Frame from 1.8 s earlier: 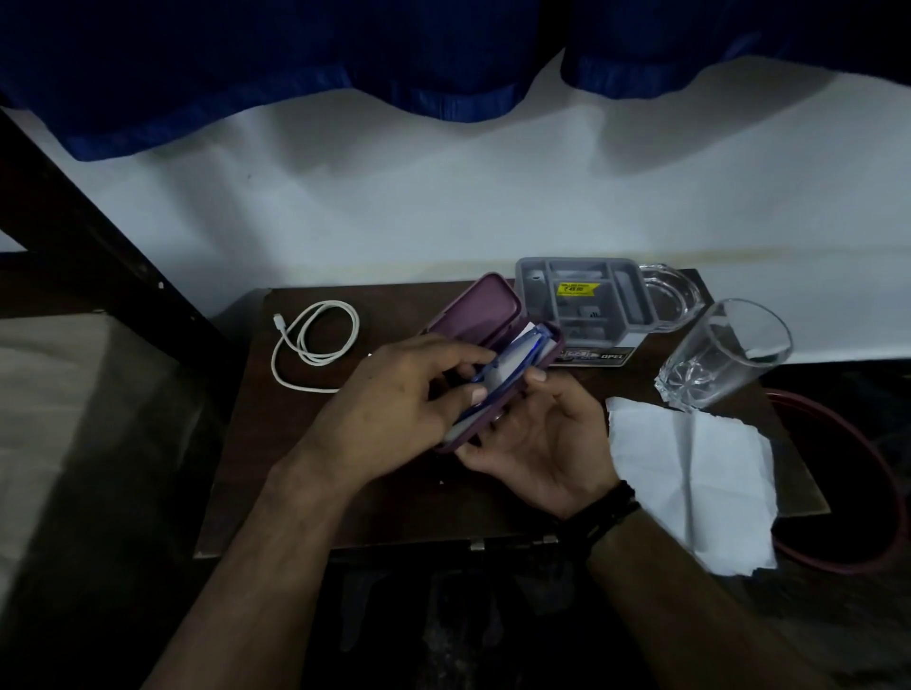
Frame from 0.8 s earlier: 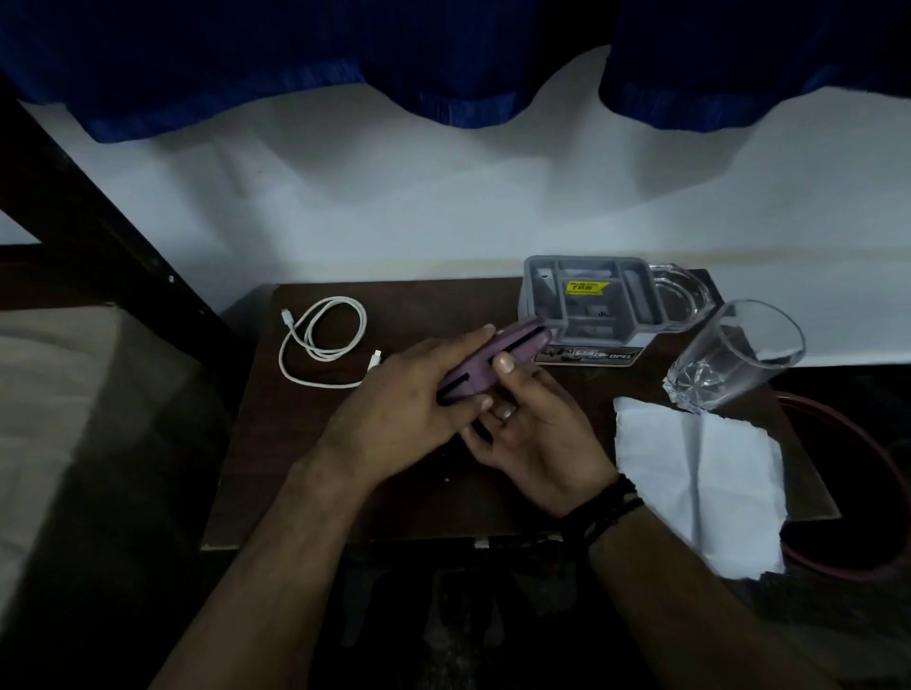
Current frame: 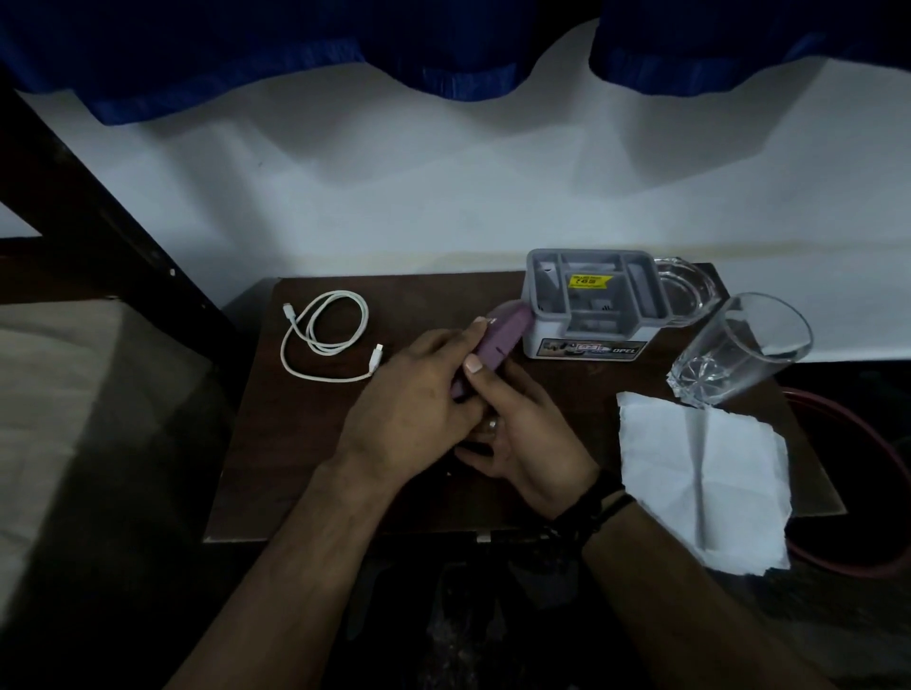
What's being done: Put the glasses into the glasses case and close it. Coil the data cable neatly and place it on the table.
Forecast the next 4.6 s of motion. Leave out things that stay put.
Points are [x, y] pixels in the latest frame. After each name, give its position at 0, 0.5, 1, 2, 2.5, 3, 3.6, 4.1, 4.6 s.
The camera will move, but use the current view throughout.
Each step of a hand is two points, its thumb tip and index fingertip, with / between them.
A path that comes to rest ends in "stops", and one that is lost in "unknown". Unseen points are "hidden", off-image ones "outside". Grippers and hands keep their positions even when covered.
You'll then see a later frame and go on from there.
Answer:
purple glasses case: [490, 349] [480, 350] [482, 326] [481, 313] stops
white data cable: [329, 333] [329, 333] [329, 333] [327, 337] [336, 330] [349, 337] [325, 371] [386, 298] [461, 407]
left hand: [485, 393]/[485, 315] [474, 425]/[481, 342] [476, 411]/[494, 363] [358, 387]/[359, 369] [328, 361]/[358, 330] [371, 402]/[400, 374] [375, 281]/[416, 260] [359, 337]/[373, 315] [454, 406]/[459, 406]
right hand: [460, 361]/[452, 347] [471, 362]/[462, 355] [492, 377]/[503, 345] [413, 403]/[405, 382] [431, 379]/[436, 333] [395, 395]/[405, 412] [476, 296]/[466, 343] [438, 343]/[373, 333] [480, 307]/[457, 277]

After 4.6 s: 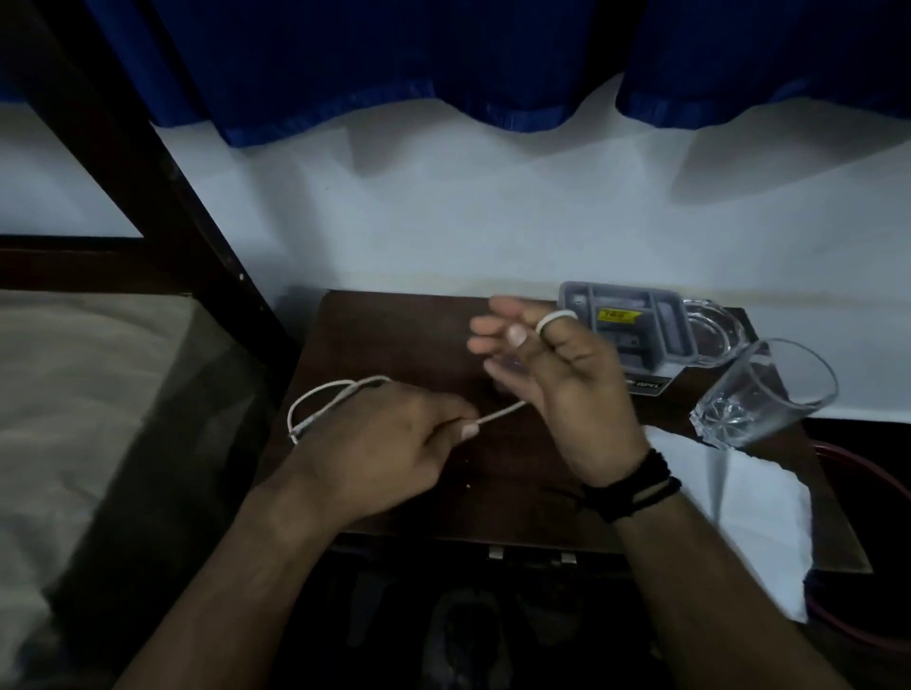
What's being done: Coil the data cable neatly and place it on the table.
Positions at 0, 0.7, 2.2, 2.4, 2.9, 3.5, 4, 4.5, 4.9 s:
white data cable: [491, 415] [440, 371] [491, 391] [468, 386] [456, 380] [480, 371] [464, 368] [508, 413] [538, 342]
left hand: [482, 417]/[486, 418] [467, 381]/[468, 372] [433, 386]/[407, 406] [410, 381]/[403, 387] [417, 358]/[456, 327] [340, 332]/[376, 288] [402, 418]/[393, 342] [456, 375]/[488, 364] [507, 407]/[515, 427]
right hand: [513, 329]/[495, 301] [469, 359]/[473, 405] [517, 335]/[491, 325] [468, 374]/[449, 383] [428, 400]/[478, 445] [495, 387]/[525, 446] [474, 341]/[487, 386] [470, 373]/[484, 423] [561, 278]/[523, 260]

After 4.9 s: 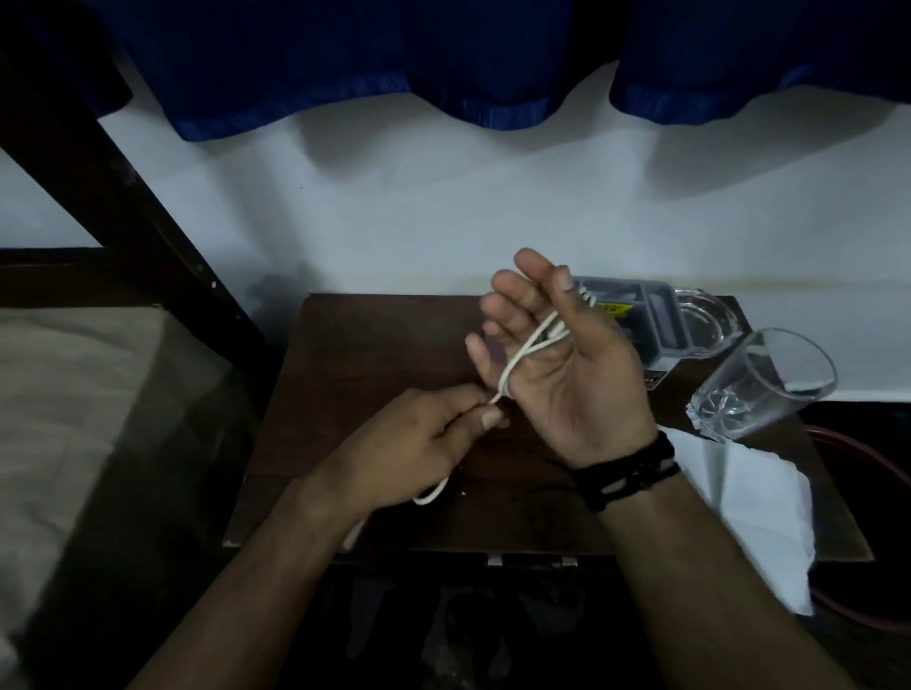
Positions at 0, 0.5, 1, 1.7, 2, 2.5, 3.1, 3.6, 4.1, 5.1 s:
white data cable: [530, 346] [496, 370] [466, 421] [522, 365] [496, 375] [502, 368] [509, 384] [507, 388] [513, 384] [506, 366]
left hand: [499, 413]/[509, 434] [436, 390]/[382, 416] [422, 354]/[425, 366] [483, 412]/[482, 413] [461, 394]/[466, 379] [494, 398]/[498, 370] [501, 412]/[509, 412] [493, 405]/[482, 404] [498, 436]/[498, 426] [492, 408]/[470, 416]
right hand: [551, 276]/[510, 258] [450, 380]/[450, 408] [420, 446]/[458, 502] [498, 335]/[481, 321] [477, 340]/[453, 326] [497, 324]/[470, 303] [490, 339]/[456, 326] [504, 329]/[488, 337] [538, 307]/[530, 314] [496, 317]/[477, 321]

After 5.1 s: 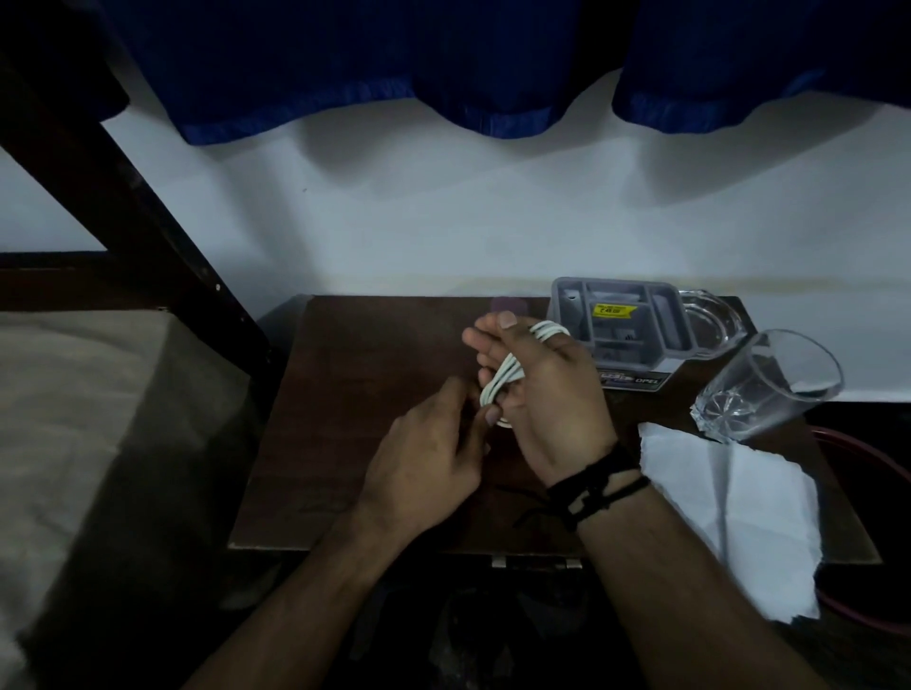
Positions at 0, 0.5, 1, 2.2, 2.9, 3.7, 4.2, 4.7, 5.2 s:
left hand: [496, 411]/[474, 419] [498, 423]/[487, 415] [483, 423]/[477, 417] [485, 384]/[490, 370] [501, 388]/[489, 377] [498, 383]/[494, 361] [507, 376]/[493, 363] [514, 402]/[496, 389] [492, 382]/[479, 382]
right hand: [500, 319]/[481, 324] [504, 322]/[492, 318] [495, 328]/[481, 332] [503, 340]/[461, 333] [510, 342]/[472, 325] [505, 342]/[472, 328] [502, 342]/[471, 328] [518, 341]/[483, 344] [517, 353]/[510, 350]

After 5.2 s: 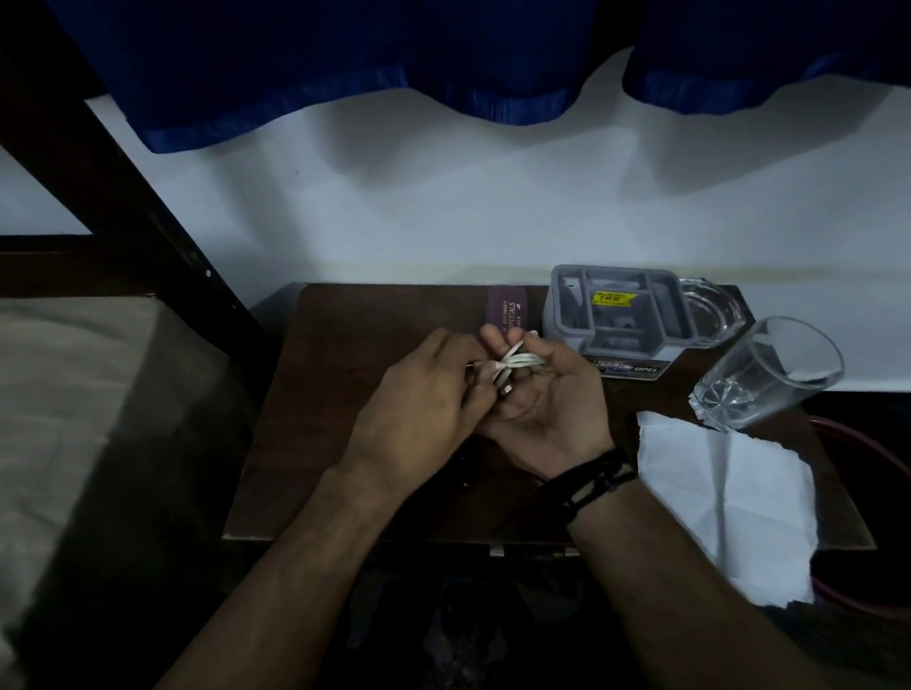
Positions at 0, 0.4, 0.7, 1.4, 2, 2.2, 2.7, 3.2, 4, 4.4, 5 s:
white data cable: [512, 364] [495, 367] [510, 359] [497, 367] [511, 357] [511, 361] [464, 377] [469, 392] [488, 369] [493, 381] [480, 371]
left hand: [492, 370]/[478, 369] [473, 353]/[479, 340] [510, 388]/[504, 341] [501, 387]/[501, 372] [504, 370]/[499, 356] [507, 373]/[502, 355] [437, 327]/[437, 324] [477, 345]/[471, 334] [489, 379]/[487, 348] [493, 380]/[505, 394] [454, 369]/[472, 359]
right hand: [516, 341]/[509, 337] [512, 325]/[493, 331] [521, 320]/[482, 310] [497, 329]/[468, 323] [508, 330]/[501, 335] [511, 332]/[499, 337] [477, 354]/[471, 348] [474, 358]/[447, 347] [496, 338]/[473, 325] [495, 332]/[444, 343] [457, 342]/[438, 365]

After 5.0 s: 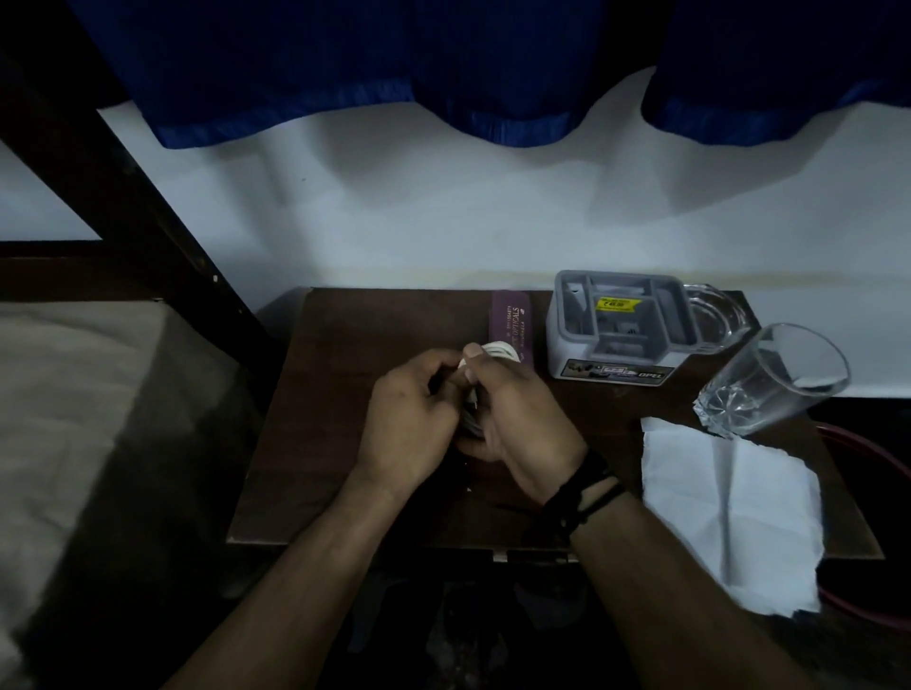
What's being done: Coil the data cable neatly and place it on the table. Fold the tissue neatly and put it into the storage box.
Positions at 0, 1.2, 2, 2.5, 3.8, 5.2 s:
white data cable: [484, 377] [480, 358] [465, 385] [445, 393] [350, 321] [328, 394]
left hand: [458, 375]/[476, 365] [447, 371]/[454, 358] [445, 362]/[449, 377] [434, 367]/[438, 392] [337, 305]/[329, 299] [568, 504]/[540, 470]
right hand: [461, 348]/[442, 371] [472, 381]/[453, 368] [456, 358]/[450, 379] [443, 367]/[433, 382] [361, 303]/[384, 321] [633, 540]/[627, 511]

